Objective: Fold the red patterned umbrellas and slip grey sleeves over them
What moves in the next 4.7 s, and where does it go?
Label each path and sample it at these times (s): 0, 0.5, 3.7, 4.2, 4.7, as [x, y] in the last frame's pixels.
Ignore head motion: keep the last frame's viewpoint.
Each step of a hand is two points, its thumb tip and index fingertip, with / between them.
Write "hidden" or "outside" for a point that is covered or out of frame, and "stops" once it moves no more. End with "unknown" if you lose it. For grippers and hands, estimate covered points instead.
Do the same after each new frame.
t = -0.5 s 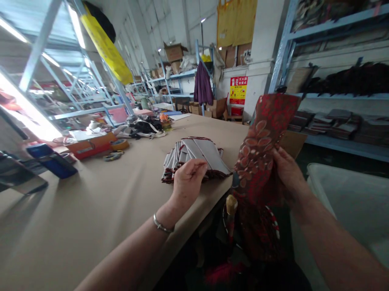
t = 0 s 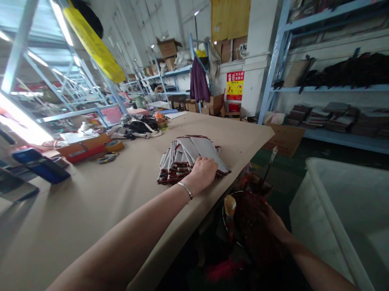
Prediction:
red patterned sleeve with grey lining: [209, 152] [211, 156] [224, 191] [256, 208] [255, 226]
right hand: [259, 207]/[258, 204] [218, 164]/[215, 163] [233, 198]/[230, 193] [261, 206]/[262, 207] [214, 165]/[211, 161]

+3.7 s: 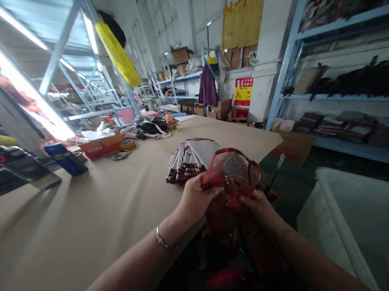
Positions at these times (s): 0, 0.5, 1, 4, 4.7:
red patterned sleeve with grey lining: [231, 190] [261, 213] [259, 229] hidden hidden
red patterned sleeve with grey lining: [205, 151] [205, 151] [212, 152] [238, 190] [255, 229]
left hand: [221, 187]/[219, 183] [217, 174]/[214, 172] [208, 167]/[211, 168] [215, 188]/[218, 193] [219, 162]/[220, 165]
right hand: [239, 199]/[236, 194] [266, 211]/[267, 212] [221, 167]/[218, 163] [243, 185]/[238, 179] [248, 185]/[249, 177]

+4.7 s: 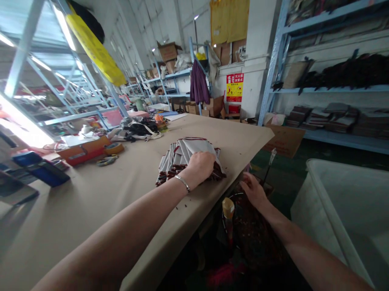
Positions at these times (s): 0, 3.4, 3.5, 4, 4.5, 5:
red patterned sleeve with grey lining: [203, 150] [216, 234] [216, 226] [263, 137] [251, 223] [249, 229]
left hand: [210, 162]/[212, 166] [209, 242]/[206, 235] [212, 240]/[210, 230] [198, 163]/[199, 165] [197, 168]/[197, 170] [193, 162]/[193, 165]
right hand: [241, 183]/[242, 175] [233, 224]/[226, 209] [232, 229]/[224, 212] [268, 148]/[264, 146] [255, 211]/[255, 205] [205, 161]/[205, 163]

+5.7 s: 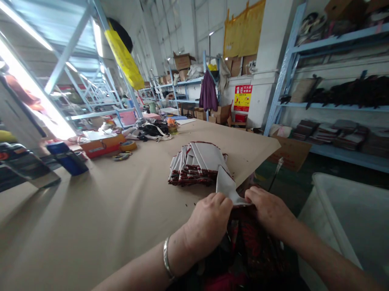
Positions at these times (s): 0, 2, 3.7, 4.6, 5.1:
red patterned sleeve with grey lining: [231, 191] [226, 219] [254, 228] [258, 231] [258, 231]
red patterned sleeve with grey lining: [210, 155] [210, 155] [210, 155] [213, 160] [223, 176]
left hand: [224, 210]/[228, 216] [214, 222]/[214, 229] [211, 171]/[210, 173] [217, 171]/[214, 171] [216, 184]/[218, 188]
right hand: [248, 201]/[248, 205] [240, 222]/[237, 224] [256, 210]/[254, 205] [216, 172]/[223, 173] [237, 189]/[235, 186]

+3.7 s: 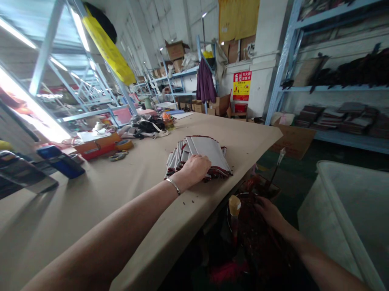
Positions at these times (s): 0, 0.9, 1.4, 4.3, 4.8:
red patterned sleeve with grey lining: [255, 222] [258, 233] [258, 233] hidden hidden
red patterned sleeve with grey lining: [210, 151] [208, 156] [219, 173] [221, 218] [242, 220]
left hand: [207, 168]/[207, 170] [212, 168]/[210, 168] [211, 183]/[214, 186] [204, 220]/[203, 224] [195, 167]/[197, 165]
right hand: [257, 204]/[255, 199] [211, 169]/[219, 170] [235, 185]/[233, 182] [246, 215]/[238, 203] unknown

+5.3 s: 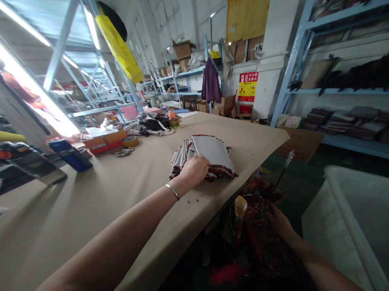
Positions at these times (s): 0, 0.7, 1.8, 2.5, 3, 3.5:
red patterned sleeve with grey lining: [263, 222] [268, 234] stops
red patterned sleeve with grey lining: [214, 152] [213, 149] [208, 163] [277, 225] [263, 255] [247, 244]
left hand: [208, 165]/[209, 168] [202, 158]/[204, 161] [199, 180]/[205, 182] [258, 224]/[261, 220] [262, 250]/[256, 240] [242, 248]/[239, 234]
right hand: [266, 207]/[265, 202] [233, 155]/[232, 155] [230, 174]/[228, 174] [296, 284]/[289, 270] [283, 278]/[274, 276] [266, 266]/[267, 275]

